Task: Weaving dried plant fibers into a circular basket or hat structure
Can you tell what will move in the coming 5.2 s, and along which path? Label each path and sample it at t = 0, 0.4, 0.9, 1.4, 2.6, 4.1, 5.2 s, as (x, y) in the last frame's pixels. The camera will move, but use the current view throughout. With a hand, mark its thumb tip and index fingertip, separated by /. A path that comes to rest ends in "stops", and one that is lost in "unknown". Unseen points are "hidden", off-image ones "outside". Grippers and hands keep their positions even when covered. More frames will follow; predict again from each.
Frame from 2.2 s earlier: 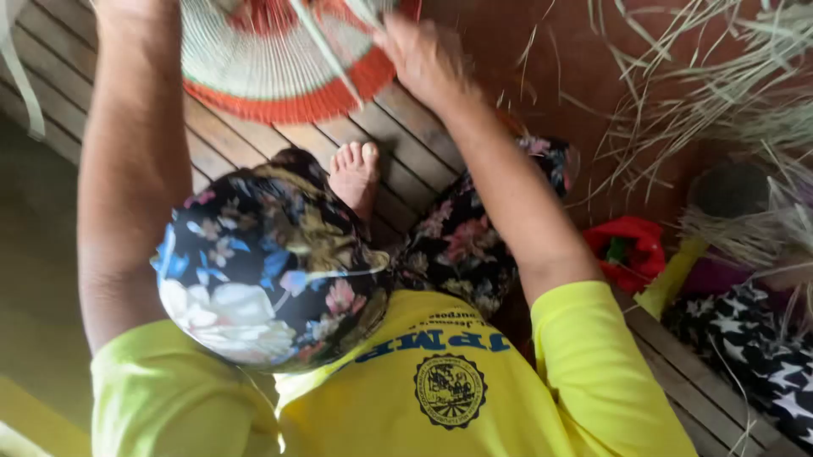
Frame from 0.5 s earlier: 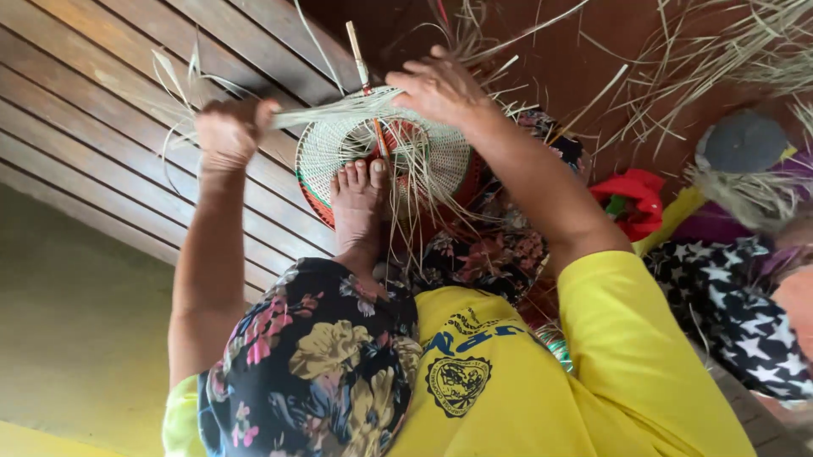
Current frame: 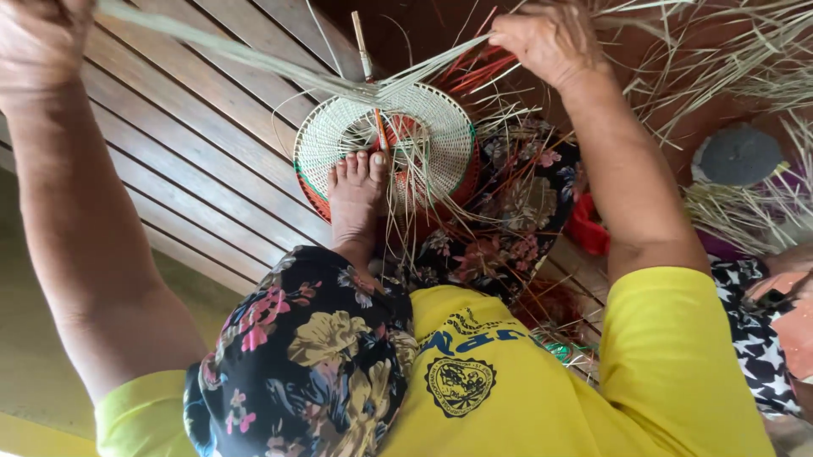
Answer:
right hand: (491, 32)/(511, 38) (535, 43)/(519, 3) (429, 87)/(387, 58) (377, 78)/(360, 60) (424, 83)/(414, 63) (386, 70)/(396, 76) (390, 81)/(388, 74)

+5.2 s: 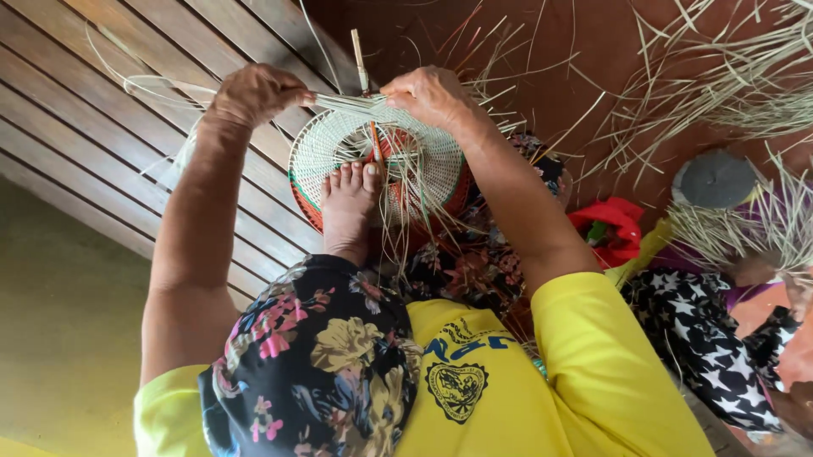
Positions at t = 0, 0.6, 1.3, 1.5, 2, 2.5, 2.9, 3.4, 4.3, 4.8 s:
left hand: (311, 97)/(313, 96) (256, 62)/(206, 74) (348, 130)/(347, 119) (366, 116)/(358, 111) (341, 105)/(338, 113) (383, 120)/(375, 123) (375, 110)/(371, 116) (376, 109)/(371, 112) (382, 124)/(377, 109) (371, 114)/(370, 121)

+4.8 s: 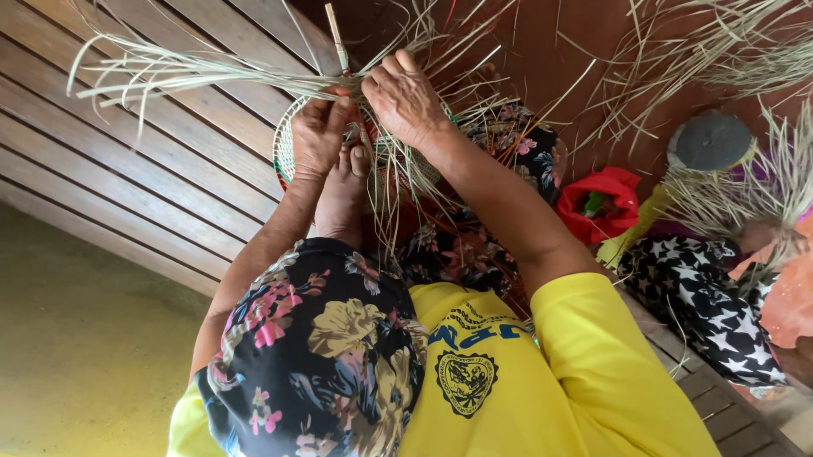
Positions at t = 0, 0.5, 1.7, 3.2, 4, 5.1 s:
left hand: (347, 98)/(347, 106) (121, 36)/(137, 27) (358, 99)/(358, 90) (345, 86)/(326, 98) (348, 78)/(345, 90) (347, 97)/(350, 99)
right hand: (372, 93)/(378, 90) (352, 95)/(358, 100) (368, 89)/(365, 96) (351, 146)/(355, 117) (315, 85)/(309, 88) (379, 97)/(364, 87)

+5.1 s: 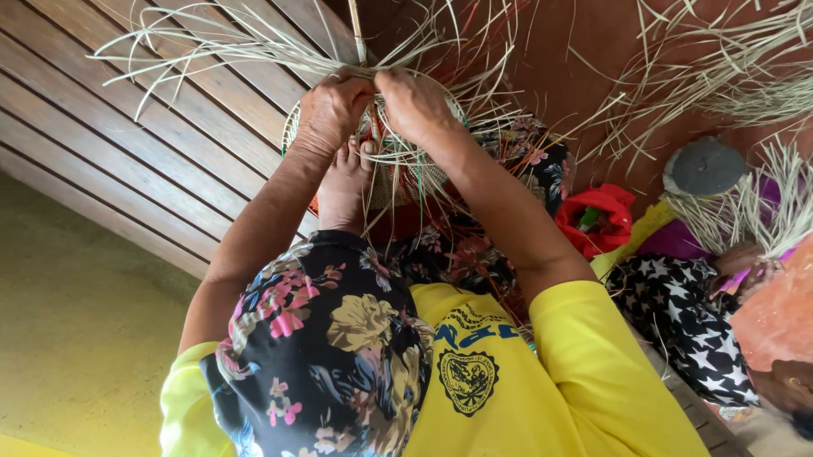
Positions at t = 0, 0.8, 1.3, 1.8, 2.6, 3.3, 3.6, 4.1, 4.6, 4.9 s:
left hand: (367, 89)/(370, 90) (379, 107)/(355, 108) (325, 76)/(336, 86) unknown
right hand: (397, 92)/(384, 80) (374, 87)/(380, 91) (372, 92)/(372, 83) (371, 79)/(370, 93) (370, 79)/(372, 77) (372, 78)/(371, 73) (373, 78)/(371, 79) (373, 66)/(371, 68) (325, 35)/(313, 19) (380, 31)/(380, 44)

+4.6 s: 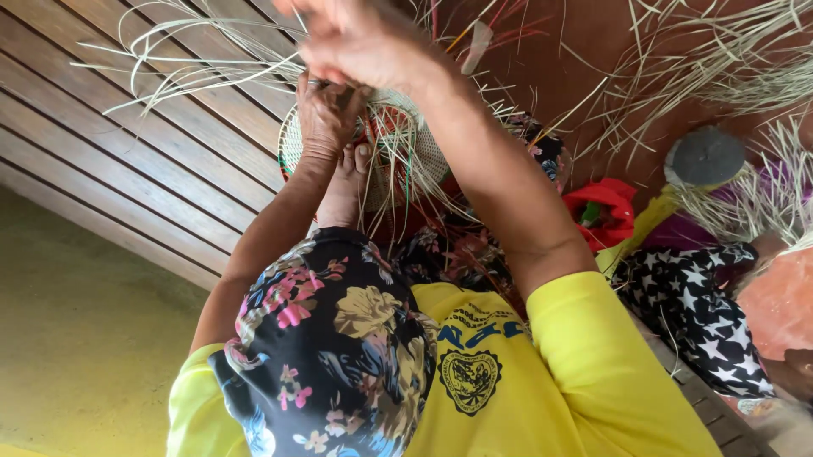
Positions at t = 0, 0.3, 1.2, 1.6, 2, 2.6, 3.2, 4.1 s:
left hand: (354, 87)/(347, 98) (370, 88)/(366, 96) (363, 94)/(360, 85) (361, 92)/(358, 84) (367, 91)/(356, 79) (357, 69)/(340, 92) (353, 61)/(344, 74) outside
right hand: (309, 51)/(297, 36) (365, 43)/(365, 56) (384, 89)/(373, 84) (368, 80)/(382, 96) (379, 59)/(386, 73) (387, 75)/(373, 66) (369, 79)/(368, 80) (364, 91)/(367, 97)

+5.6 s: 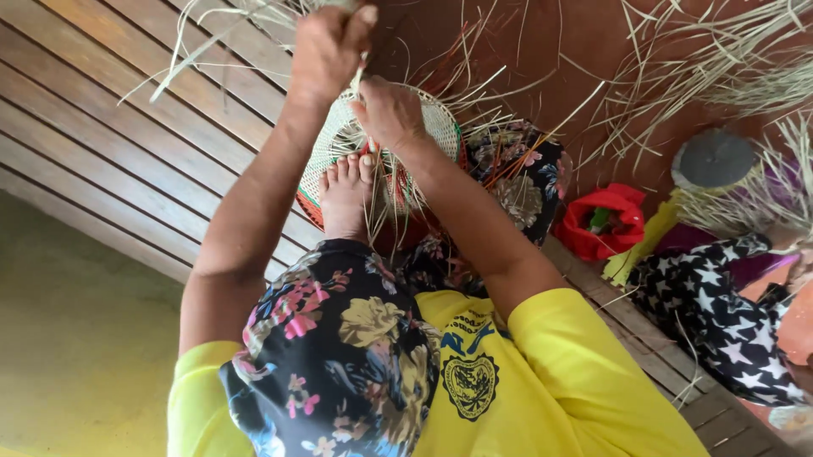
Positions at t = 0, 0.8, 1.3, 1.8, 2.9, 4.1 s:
left hand: (369, 15)/(365, 42) (340, 87)/(339, 90) (358, 94)/(360, 87) (359, 92)/(364, 88) (345, 96)/(348, 102) unknown
right hand: (360, 95)/(369, 95) (349, 93)/(358, 91) (354, 78)/(361, 92) (374, 94)/(375, 90) (327, 74)/(336, 92) unknown

